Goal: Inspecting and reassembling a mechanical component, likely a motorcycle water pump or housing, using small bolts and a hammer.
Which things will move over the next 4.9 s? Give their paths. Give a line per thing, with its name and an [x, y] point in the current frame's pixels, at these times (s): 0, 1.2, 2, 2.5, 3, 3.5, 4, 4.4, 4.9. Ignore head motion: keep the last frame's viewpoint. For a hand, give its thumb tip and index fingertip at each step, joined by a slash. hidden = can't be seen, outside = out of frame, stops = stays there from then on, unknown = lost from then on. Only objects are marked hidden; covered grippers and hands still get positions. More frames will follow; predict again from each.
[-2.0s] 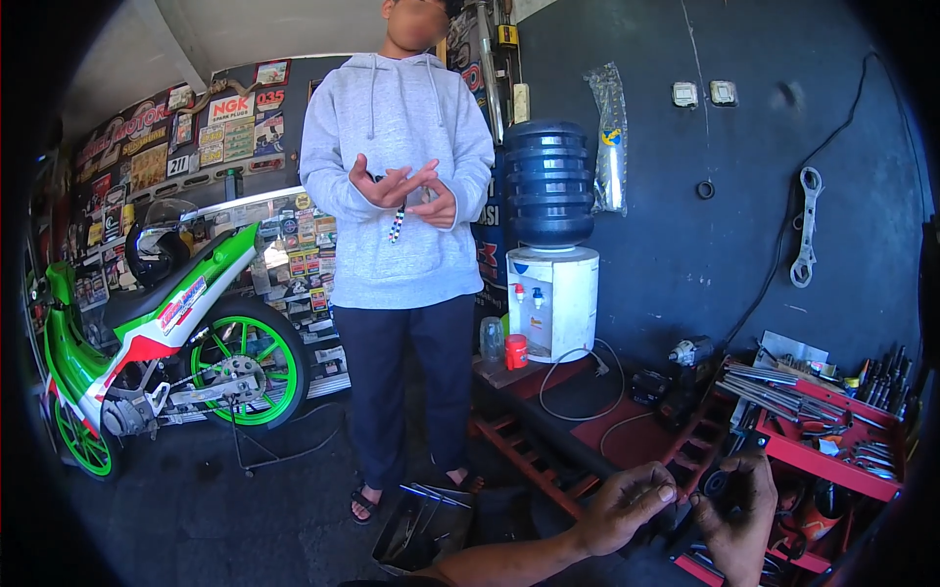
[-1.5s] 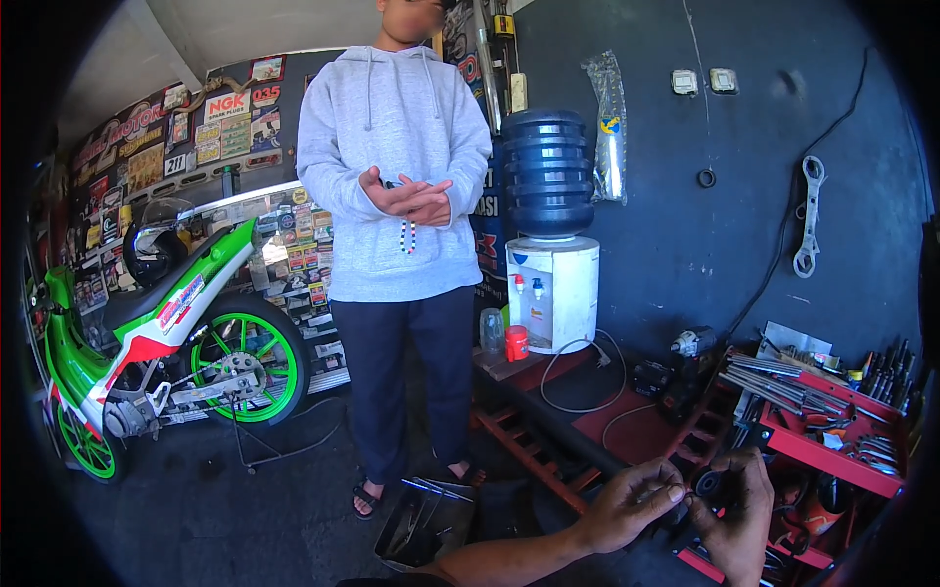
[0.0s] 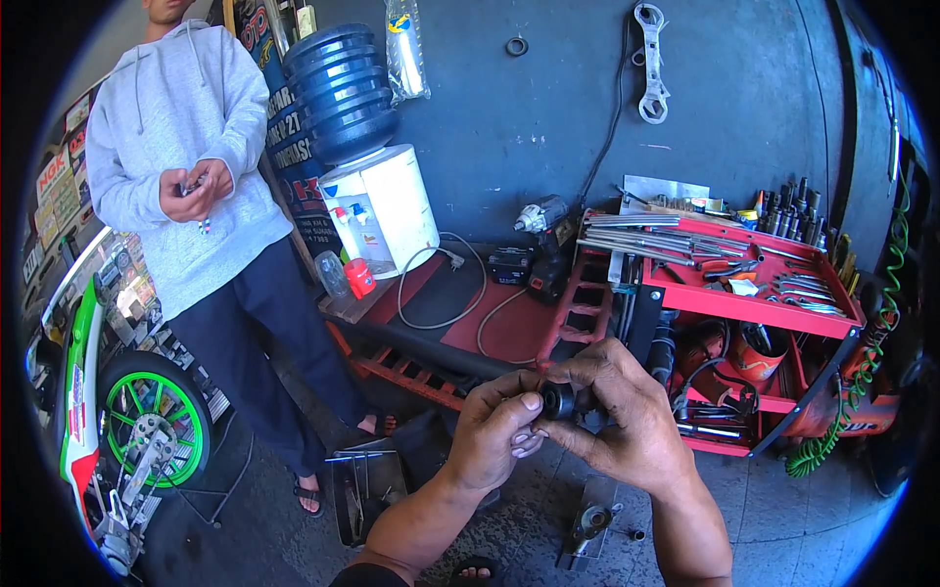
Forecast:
black round seal: [555, 401] [552, 404] [523, 436] [507, 435] [504, 442] [508, 437] stops
small silver bearing: hidden [519, 435] [491, 476] [485, 467] [481, 474] hidden hidden hidden [483, 467]
left hand: [533, 391]/[557, 387] [507, 381]/[570, 404] [491, 427]/[529, 415] [480, 423]/[519, 414] [470, 427]/[517, 426] [482, 433]/[513, 424] [482, 429]/[514, 429] [474, 426]/[519, 428] [473, 421]/[514, 437]
right hand: [545, 432]/[557, 371] [549, 434]/[551, 370] [523, 455]/[516, 407] [504, 463]/[498, 418] [505, 468]/[494, 420] [504, 459]/[493, 419] stops

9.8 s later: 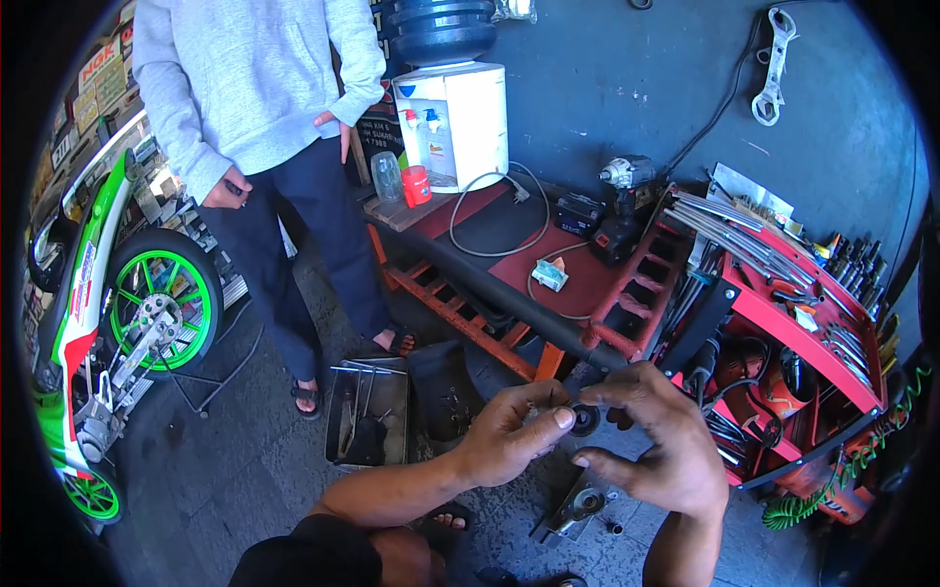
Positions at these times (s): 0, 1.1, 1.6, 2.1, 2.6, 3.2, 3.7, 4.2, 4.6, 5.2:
black round seal: [583, 420] hidden hidden [641, 537] [619, 518] [593, 520] [623, 508] [593, 521] [571, 531] [594, 503]
small silver bearing: hidden hidden hidden hidden hidden hidden hidden [607, 530] [608, 521] [609, 507]
left hand: [565, 411]/[573, 422] [537, 262]/[535, 255] [525, 334]/[528, 326] [514, 482]/[512, 478] [529, 503]/[531, 489] [578, 521]/[584, 522] [557, 526]/[550, 516] [563, 527]/[561, 526] [568, 532]/[564, 540] [577, 527]/[592, 481]
right hand: [586, 456]/[590, 397] outside/[620, 572] [598, 582]/[605, 554] [630, 549]/[646, 530] [608, 531]/[621, 508] [587, 530]/[597, 502] [614, 517]/[624, 498] [587, 527]/[601, 510] [566, 540]/[573, 519] [601, 516]/[606, 496]

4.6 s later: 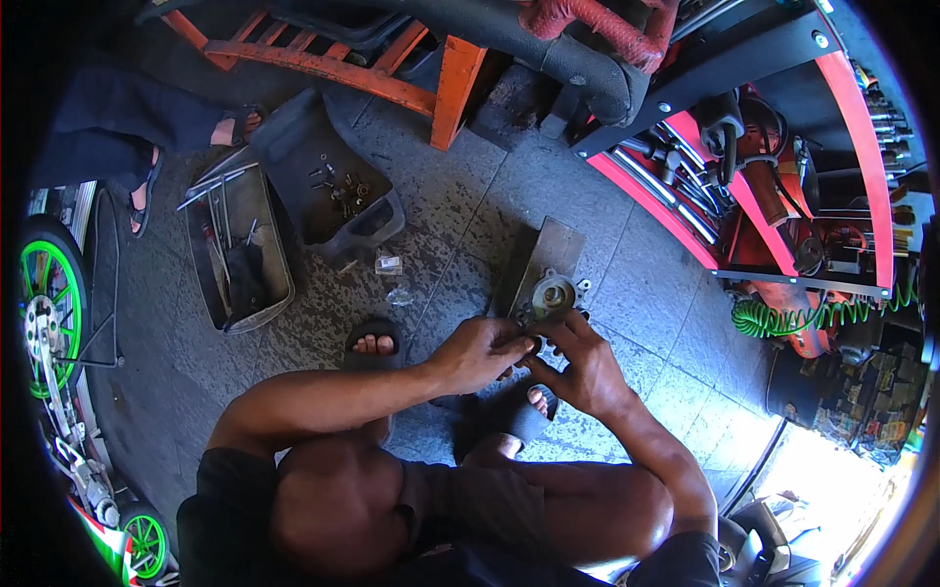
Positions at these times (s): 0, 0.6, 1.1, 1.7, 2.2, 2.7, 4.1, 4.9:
black round seal: [535, 342] [558, 296] [560, 293] [561, 297] [561, 297] [563, 299] [550, 301] hidden
small silver bearing: [583, 326] [580, 304] hidden hidden [605, 288] hidden hidden hidden
left hand: [530, 344]/[525, 352] [540, 333]/[552, 264] [547, 325]/[557, 260] [546, 329]/[558, 258] [547, 329]/[558, 261] [549, 330]/[559, 261] [547, 297]/[540, 277] [538, 305]/[532, 290]
right hand: [531, 362]/[536, 329] [570, 315]/[574, 287] [568, 307]/[566, 280] [566, 308]/[562, 289] [580, 294]/[587, 274] [571, 298]/[584, 280] [561, 303]/[572, 287] [557, 306]/[574, 286]

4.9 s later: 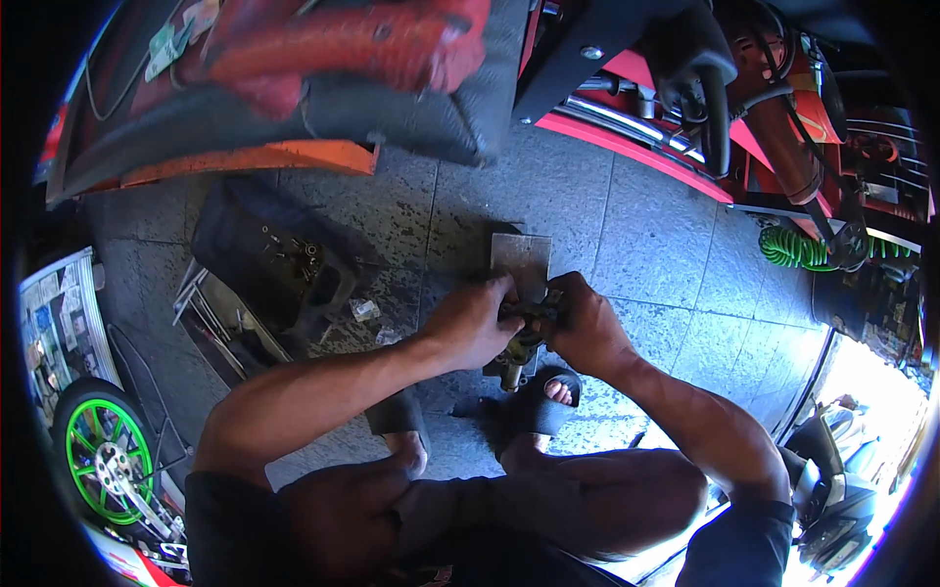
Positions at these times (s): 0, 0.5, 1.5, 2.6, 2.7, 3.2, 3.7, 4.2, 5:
metal water pump housing: [526, 326] [520, 327] [515, 324] [517, 316] [513, 317] [511, 314] [516, 321] [512, 311] [515, 313]
left hand: [516, 322]/[507, 304] [512, 328]/[505, 301] [516, 313]/[507, 299] [516, 318]/[507, 293] [515, 318]/[506, 294] [513, 298]/[500, 282] [510, 300]/[501, 284] [498, 295]/[495, 278] [498, 299]/[491, 282]
right hand: [537, 318]/[555, 285] [530, 327]/[554, 283] [532, 316]/[551, 285] [529, 322]/[557, 279] [525, 323]/[554, 283] [527, 302]/[544, 305] [533, 302]/[543, 314] [527, 307]/[546, 308] [535, 311]/[544, 315]

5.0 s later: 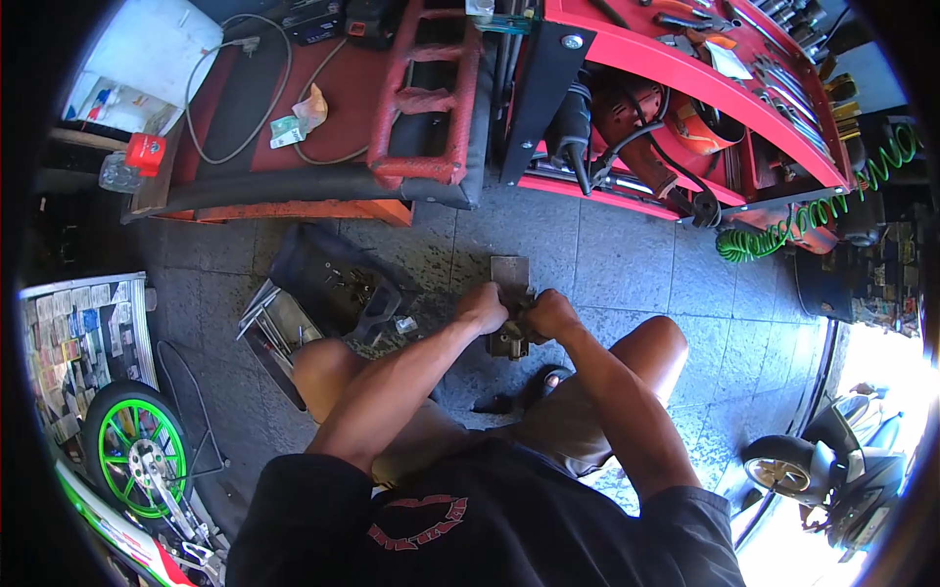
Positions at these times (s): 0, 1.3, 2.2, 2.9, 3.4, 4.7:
black round seal: hidden hidden [531, 280] [484, 269] [434, 334] hidden
metal water pump housing: [515, 318] [515, 317] [529, 285] [484, 280] [434, 343] [362, 366]
left hand: [502, 309]/[497, 300] [515, 305]/[513, 294] [519, 290]/[508, 273] [440, 310]/[438, 264] [395, 379]/[381, 325] [251, 360]/[354, 292]
right hand: [528, 314]/[537, 319] [524, 314]/[538, 313] [538, 305]/[543, 306] [514, 314]/[512, 297] [464, 371]/[468, 347] [429, 401]/[395, 393]

